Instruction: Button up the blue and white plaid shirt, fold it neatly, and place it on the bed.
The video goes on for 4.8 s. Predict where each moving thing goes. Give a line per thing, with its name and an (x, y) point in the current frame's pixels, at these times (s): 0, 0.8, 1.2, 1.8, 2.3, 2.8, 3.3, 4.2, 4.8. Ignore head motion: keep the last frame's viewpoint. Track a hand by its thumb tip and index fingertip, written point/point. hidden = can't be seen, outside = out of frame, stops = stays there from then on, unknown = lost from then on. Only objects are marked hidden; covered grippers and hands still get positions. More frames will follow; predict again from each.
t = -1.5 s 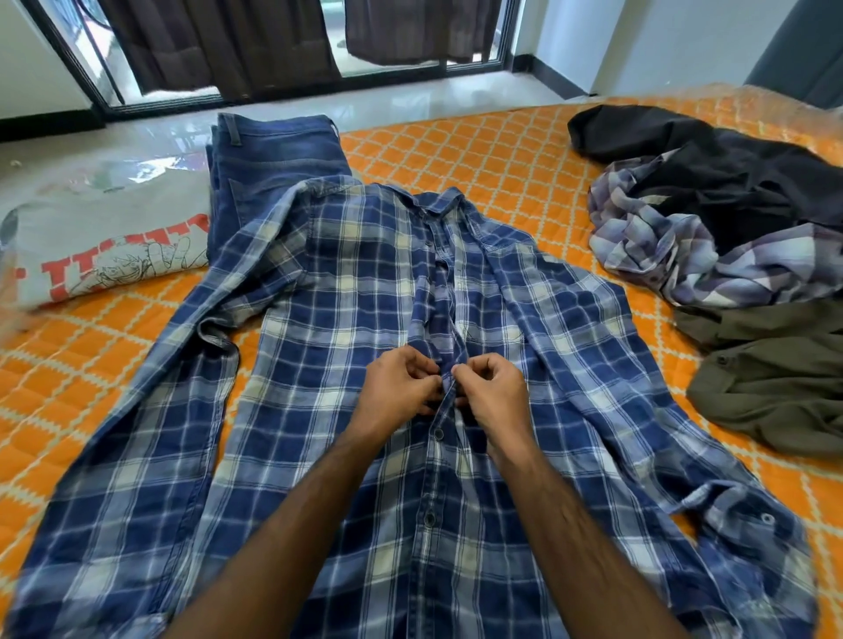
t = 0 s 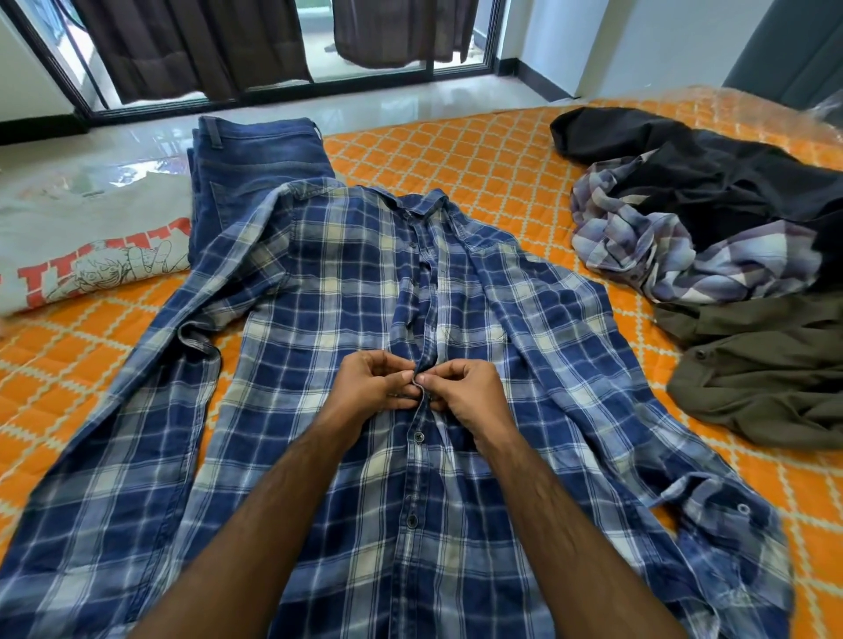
blue and white plaid shirt: (418, 439) (417, 440) (416, 439) (418, 437) (417, 438) (418, 439) (417, 439) (418, 396) (419, 365)
left hand: (410, 378)/(411, 373) (404, 354)/(398, 354) (413, 324)/(411, 319) (421, 320)/(416, 317) (413, 323)/(415, 321) (413, 324)/(414, 321) (418, 318)/(418, 321) (406, 267)/(409, 266) (408, 273)/(406, 274)
right hand: (419, 377)/(424, 382) (463, 353)/(448, 364) (418, 331)/(441, 320) (430, 311)/(439, 317) (429, 317)/(435, 321) (430, 320)/(426, 323) (419, 317)/(427, 333) (421, 262)/(436, 268) (424, 274)/(426, 276)

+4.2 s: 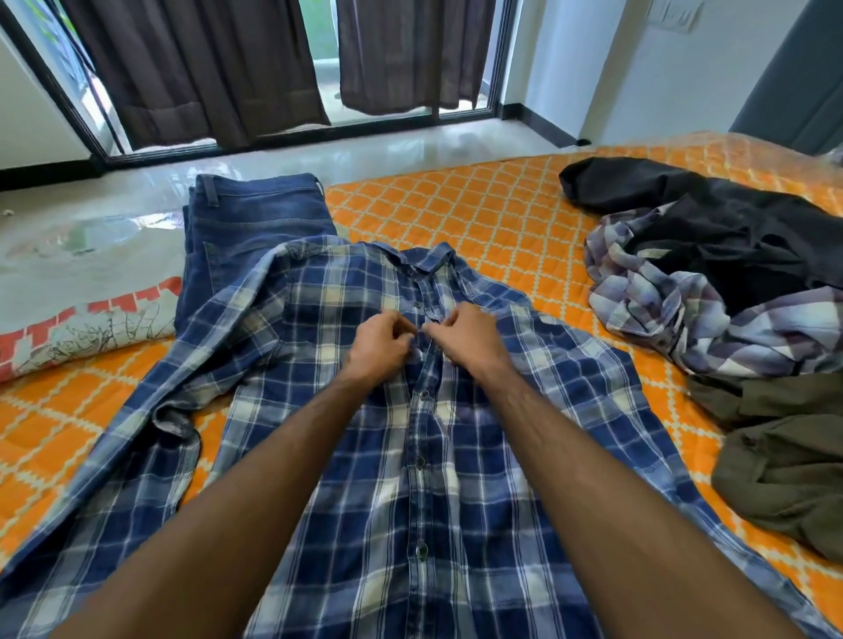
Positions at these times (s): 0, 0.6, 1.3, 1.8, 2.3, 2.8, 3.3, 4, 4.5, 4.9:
blue and white plaid shirt: (421, 481) (423, 444) (423, 439) (421, 439) (421, 444) (420, 424) (420, 402) stops
left hand: (409, 332)/(412, 330) (411, 337)/(409, 338) (417, 337)/(414, 337) (416, 333)/(416, 337) (412, 340)/(408, 338) (397, 296)/(410, 286) (407, 306)/(410, 302) (412, 303)/(411, 301) (414, 295)/(413, 298) (406, 303)/(407, 301)
right hand: (426, 327)/(442, 334) (429, 339)/(431, 342) (431, 338)/(426, 340) (414, 344)/(425, 352) (424, 348)/(428, 354) (425, 297)/(427, 293) (425, 304)/(431, 305) (425, 301)/(423, 303) (416, 298)/(419, 307) (424, 302)/(423, 312)

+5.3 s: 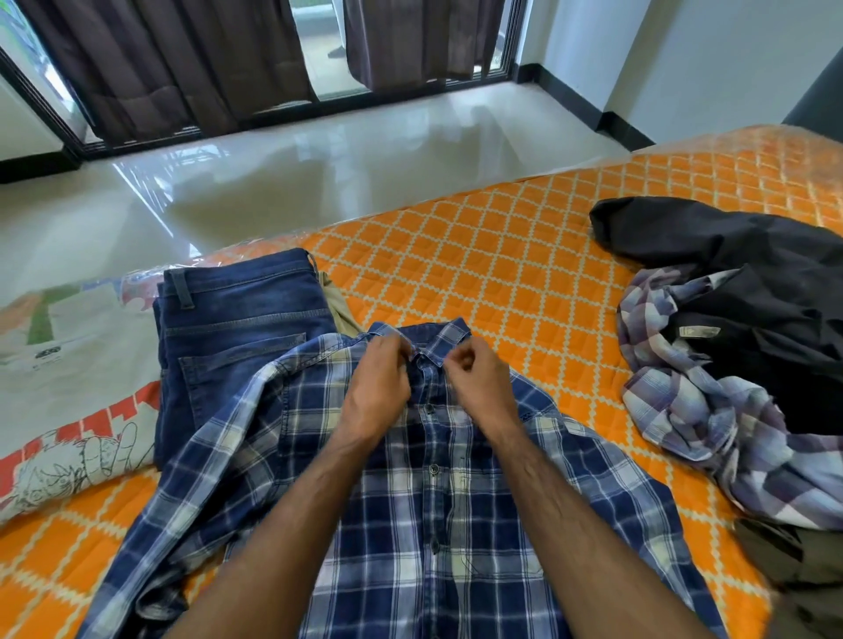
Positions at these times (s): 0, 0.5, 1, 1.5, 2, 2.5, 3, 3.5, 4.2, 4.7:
left hand: (396, 364)/(409, 355) (418, 358)/(412, 351) (417, 366)/(413, 360) (417, 360)/(416, 358) (417, 360)/(417, 357) (419, 361)/(411, 353) (418, 361)/(409, 349) (421, 374)/(422, 348) (416, 377)/(417, 350) (420, 363)/(419, 349)
right hand: (451, 361)/(452, 359) (439, 372)/(438, 362) (421, 371)/(441, 368) (440, 371)/(444, 377) (430, 368)/(429, 374) (432, 366)/(424, 372) (417, 370)/(420, 381) (422, 364)/(419, 378) (427, 368)/(424, 375) (426, 374)/(428, 379)

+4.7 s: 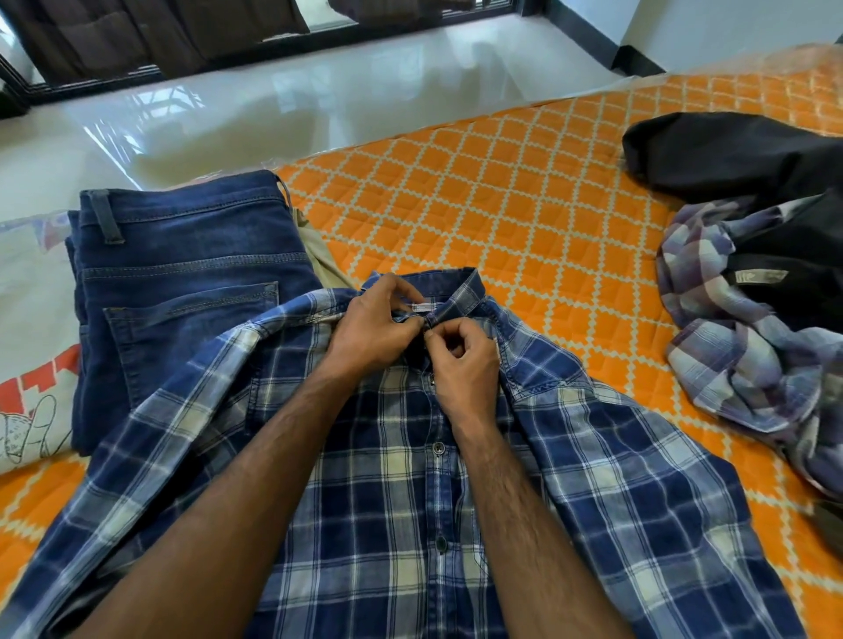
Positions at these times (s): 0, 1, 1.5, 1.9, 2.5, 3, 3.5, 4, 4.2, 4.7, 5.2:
blue and white plaid shirt: (436, 515) (429, 571) outside hidden hidden hidden hidden hidden hidden hidden hidden
left hand: (419, 317)/(418, 300) (287, 346)/(267, 349) outside/(312, 602) unknown
right hand: (427, 330)/(429, 337) (422, 408)/(412, 397) (392, 552)/(351, 566) unknown

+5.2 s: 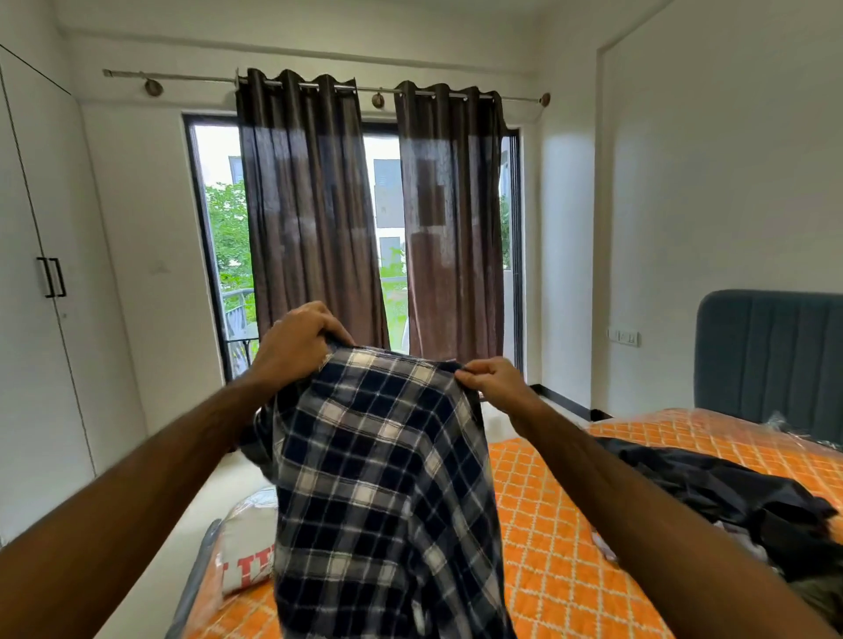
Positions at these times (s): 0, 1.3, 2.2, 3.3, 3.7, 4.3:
blue and white plaid shirt: (385, 507) (405, 500) (454, 507) (454, 525) (460, 492) (466, 560)
left hand: (316, 340)/(355, 346) (386, 337)/(373, 329) (449, 351)/(438, 350) (300, 377)/(289, 373) (231, 299)/(238, 311) (307, 330)/(315, 325)
right hand: (457, 375)/(453, 379) (449, 395)/(456, 385) (448, 336)/(439, 332) (646, 370)/(654, 367) (669, 288)/(654, 301) (645, 350)/(651, 367)

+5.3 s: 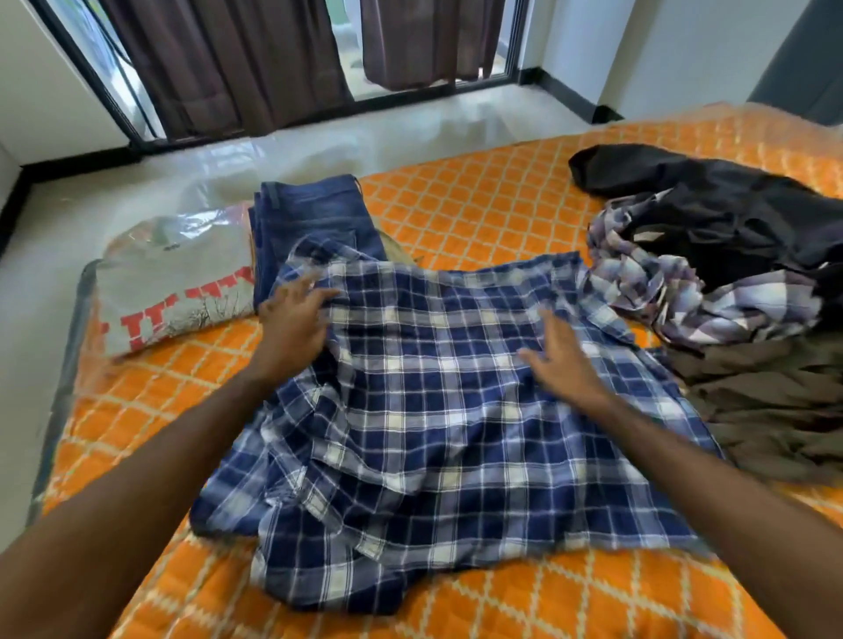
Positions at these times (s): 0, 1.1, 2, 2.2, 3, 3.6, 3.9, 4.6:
blue and white plaid shirt: (448, 408) (477, 451) (456, 461) (449, 449) (473, 399) (468, 444) (469, 476) (467, 418)
left hand: (325, 322)/(336, 296) (316, 476)/(313, 495) (318, 485)/(329, 465) (292, 515)/(278, 474) (368, 449)/(339, 410) (238, 506)/(219, 531) (237, 588)/(224, 579) (261, 381)/(258, 387)
right hand: (518, 348)/(538, 308) (396, 593)/(409, 499) outside (451, 600)/(432, 603) (540, 538)/(542, 481) (637, 589)/(619, 569) (632, 633)/outside (642, 432)/(653, 442)

